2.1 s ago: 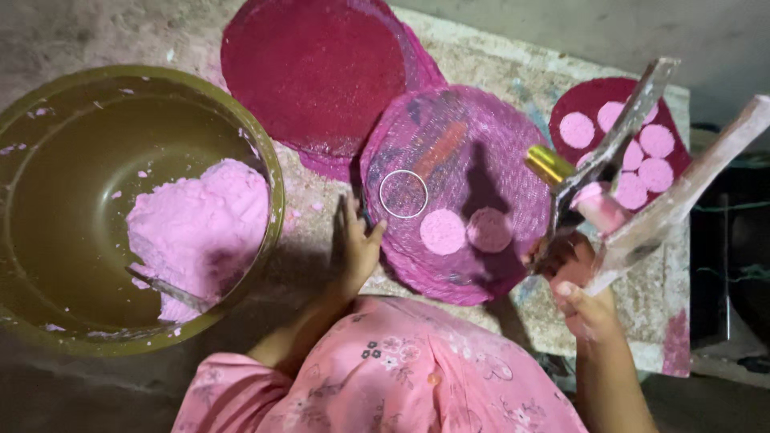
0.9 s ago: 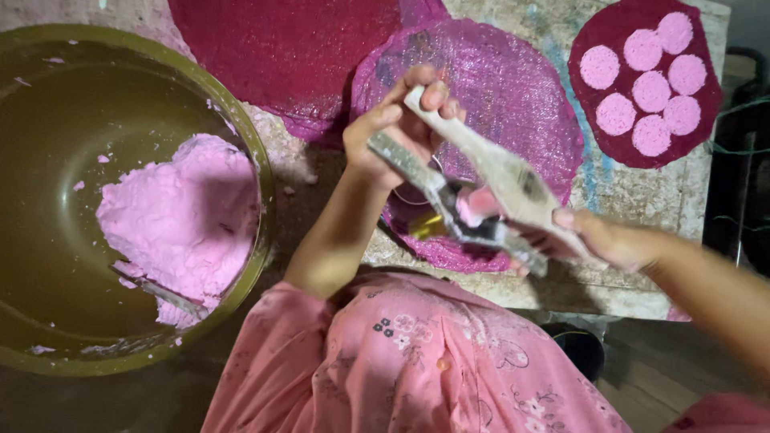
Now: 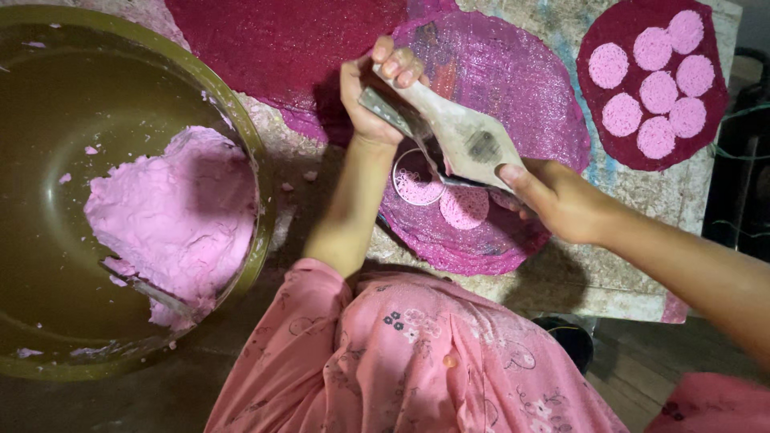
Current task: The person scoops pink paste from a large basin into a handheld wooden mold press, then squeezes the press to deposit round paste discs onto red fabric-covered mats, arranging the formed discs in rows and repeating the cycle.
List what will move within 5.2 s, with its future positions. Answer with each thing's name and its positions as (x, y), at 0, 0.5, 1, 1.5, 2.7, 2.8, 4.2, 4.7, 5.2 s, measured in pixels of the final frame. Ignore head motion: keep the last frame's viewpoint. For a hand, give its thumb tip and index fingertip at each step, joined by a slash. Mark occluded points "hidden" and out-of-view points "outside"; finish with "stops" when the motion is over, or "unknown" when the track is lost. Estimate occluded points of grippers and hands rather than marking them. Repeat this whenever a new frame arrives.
metal lever press with brass nozzle: (463, 144) (453, 157) (462, 135) (545, 149) (585, 149) (566, 144) (425, 90) (442, 76) (454, 62)
white ring mold: (419, 177) (419, 177) (419, 177) (422, 178) (415, 119) stops
left hand: (360, 55)/(376, 62) (345, 68)/(366, 73) (350, 40)/(378, 48) (417, 152)/(417, 143) (424, 133)/(402, 64) (435, 115)/(411, 51) outside/(331, 22) outside (370, 31)/(403, 51)
right hand: (506, 169)/(506, 195) (495, 173)/(497, 214) (500, 158)/(494, 181) (589, 226)/(536, 178) (630, 221)/(569, 160) (613, 201)/(544, 161) (464, 102)/(471, 131) (483, 85)/(486, 105) (501, 78)/(498, 113)

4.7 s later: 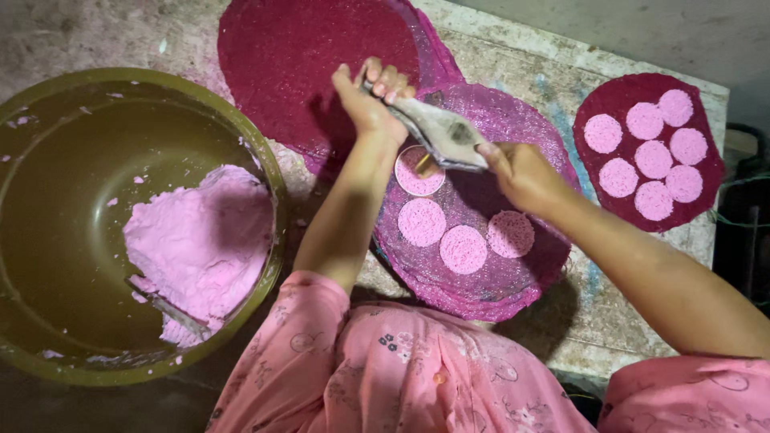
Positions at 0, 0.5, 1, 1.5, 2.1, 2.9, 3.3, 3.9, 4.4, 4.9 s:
metal lever press with brass nozzle: (445, 135) (456, 124) (535, 126) (597, 173) (492, 255) (161, 319) (73, 265) (31, 308) (5, 303) (111, 266)
white ring mold: (420, 171) (420, 171) (420, 171) (419, 169) (445, 127) stops
metal knife: (171, 309) (171, 309) (171, 309) (171, 309) (171, 309) (171, 309) (171, 309) (176, 294) (180, 282) (112, 241)
left hand: (338, 48)/(370, 72) (385, 96)/(414, 113) (400, 185)/(408, 160) (433, 191)/(405, 127) (483, 302)/(527, 237) (152, 331)/(186, 309) (124, 297)/(126, 285) (68, 293)/(36, 287) (43, 289)/(4, 289) (144, 267)/(65, 227)
right hand: (481, 144)/(486, 162) (497, 140)/(496, 169) (561, 166)/(520, 183) (607, 226)/(558, 214) (528, 317)/(546, 281) (354, 309)/(355, 286) (186, 238)/(164, 217) (159, 243)/(176, 232) (208, 268)/(206, 262) (186, 240)/(174, 224)

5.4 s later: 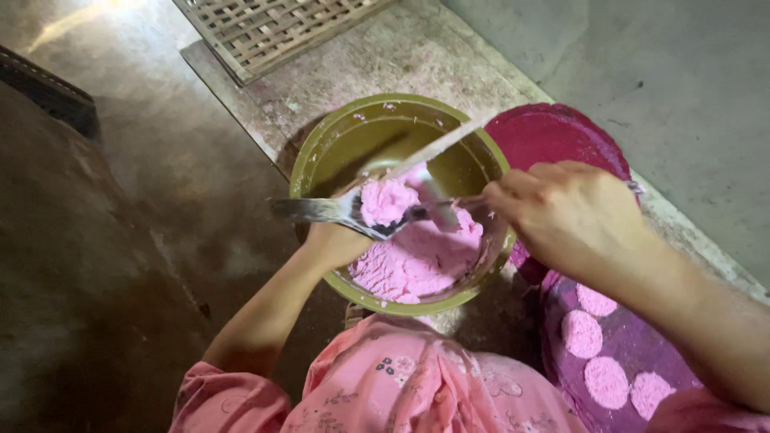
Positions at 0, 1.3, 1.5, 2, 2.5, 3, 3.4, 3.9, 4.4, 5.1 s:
metal lever press with brass nozzle: (375, 202) (390, 205) (367, 196) (379, 200) (344, 158) (346, 161) (379, 174) (447, 265) (552, 306) outside
round purple mesh mat: (626, 349) (626, 349) (626, 349) (626, 349) (626, 349) (626, 349) (626, 349) (626, 349) (626, 349) (593, 339)
metal knife: (469, 202) (449, 222) (465, 204) (440, 211) (399, 217) (403, 221) (390, 254) stops
left hand: (394, 219)/(389, 189) (403, 224)/(404, 183) (383, 209)/(383, 185) (395, 211)/(385, 162) (353, 163)/(329, 130) (363, 176)/(317, 123) (369, 218)/(395, 204) (451, 297)/(442, 273) (533, 343)/(556, 318) (597, 246)/(607, 246)
right hand: (513, 217)/(500, 209) (436, 235)/(425, 208) (462, 227)/(460, 213) (426, 221)/(421, 204) (418, 240)/(403, 208) (425, 246)/(408, 217) (454, 212)/(447, 164) (526, 278)/(548, 226) (607, 402)/(594, 329) outside

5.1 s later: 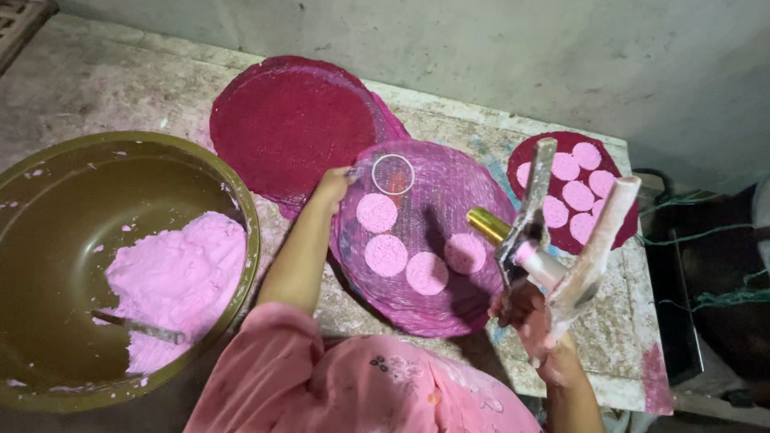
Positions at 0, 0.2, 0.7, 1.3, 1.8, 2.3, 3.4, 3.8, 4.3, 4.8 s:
metal lever press with brass nozzle: (541, 265) (530, 249) (400, 249) (384, 202) (394, 199) (379, 206) (476, 201) (564, 243) (533, 256) (443, 204)
white ring mold: (392, 174) (392, 174) (392, 174) (392, 174) (392, 174) (392, 174) (364, 232) (404, 216) (428, 231) (427, 232)
round purple mesh mat: (427, 237) (424, 229) (422, 221) stops
left hand: (364, 167)/(374, 161) (349, 213)/(345, 200) (304, 180)/(355, 153) (294, 155)/(303, 148) (315, 148)/(324, 149) (300, 148)/(313, 152) (367, 256)/(363, 195) (399, 242)/(403, 186) (445, 222)/(442, 180) (355, 138)/(382, 157)
right hand: (543, 337)/(509, 292) (539, 322)/(502, 277) (472, 265)/(426, 289) (432, 215)/(431, 252) (432, 216)/(439, 239) (417, 225)/(425, 263) (509, 245)/(475, 227) (596, 296)/(552, 267) (561, 293)/(522, 292) (480, 218)/(490, 257)

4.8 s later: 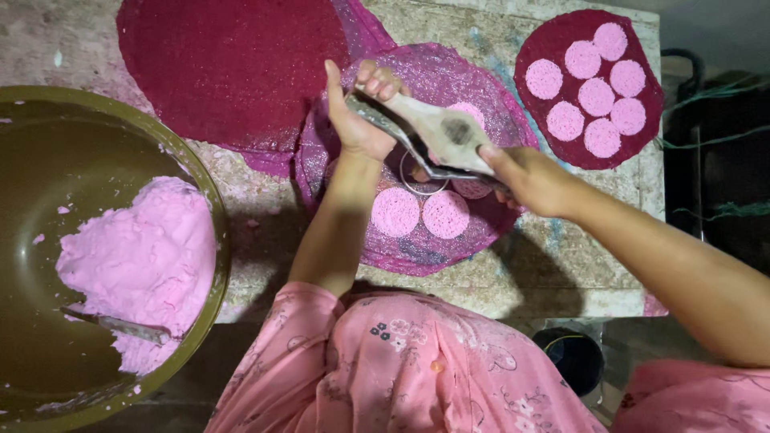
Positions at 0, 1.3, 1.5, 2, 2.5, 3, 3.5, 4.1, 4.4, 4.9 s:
metal lever press with brass nozzle: (443, 138) (452, 133) (460, 117) (475, 113) (535, 132) (577, 162) (578, 168) (575, 173) (536, 156) (337, 373)
white ring mold: (425, 171) (425, 171) (425, 171) (425, 171) (425, 171) (425, 169) (424, 169) (419, 156) (378, 119) (378, 119)
left hand: (321, 59)/(360, 83) (347, 45)/(377, 69) (359, 30)/(390, 53) (401, 114)/(411, 114) (403, 181)/(419, 148) (410, 173)/(431, 150) (417, 197)/(427, 138) (421, 188)/(414, 119) (423, 177)/(416, 84) (331, 382)/(343, 376)
right hand: (488, 151)/(499, 193) (490, 143)/(497, 169) (498, 131)/(504, 152) (515, 138)/(510, 170) (562, 175)/(519, 191) (590, 211)/(542, 211) (587, 219)/(539, 216) (585, 225)/(539, 222) (533, 222)/(516, 222) (397, 385)/(396, 309)

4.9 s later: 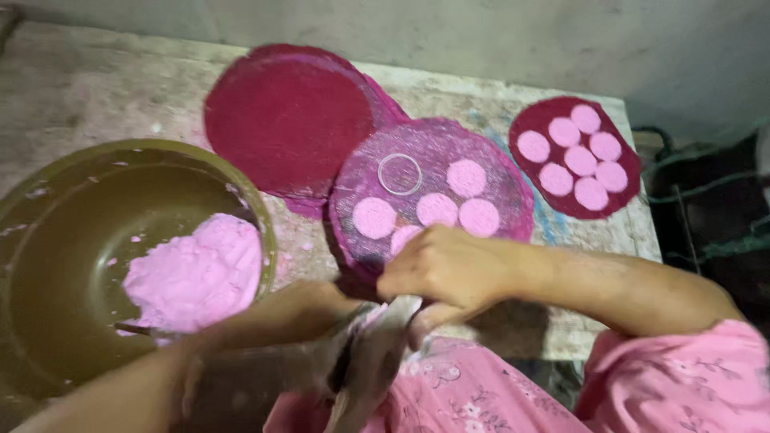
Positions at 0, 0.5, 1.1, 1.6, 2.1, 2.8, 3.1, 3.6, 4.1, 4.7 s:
metal lever press with brass nozzle: (367, 349) (163, 333) (53, 340) (32, 354) (73, 330) (115, 309) (126, 305) (119, 293) (38, 296) (78, 286)
metal knife: (150, 331) (153, 326) (156, 320) (186, 305) (228, 283) (159, 261) (165, 271) (138, 276) (177, 297) (180, 249)
left hand: (361, 360)/(370, 359) (134, 338)/(157, 315) (89, 343)/(71, 338) (64, 331)/outside (103, 318)/(25, 302) (152, 314)/(118, 287) (153, 306)/(105, 267) (134, 301)/(79, 269) (68, 285)/(11, 269) (84, 288)/(26, 267)
right hand: (419, 350)/(417, 296) (312, 279)/(306, 256) (190, 320)/(195, 308) (228, 283)/(226, 274) (251, 279)/(235, 279) (197, 262)/(170, 265) (170, 296)/(149, 287) (162, 294)/(138, 279) (198, 294)/(171, 280) (192, 253)/(194, 247)

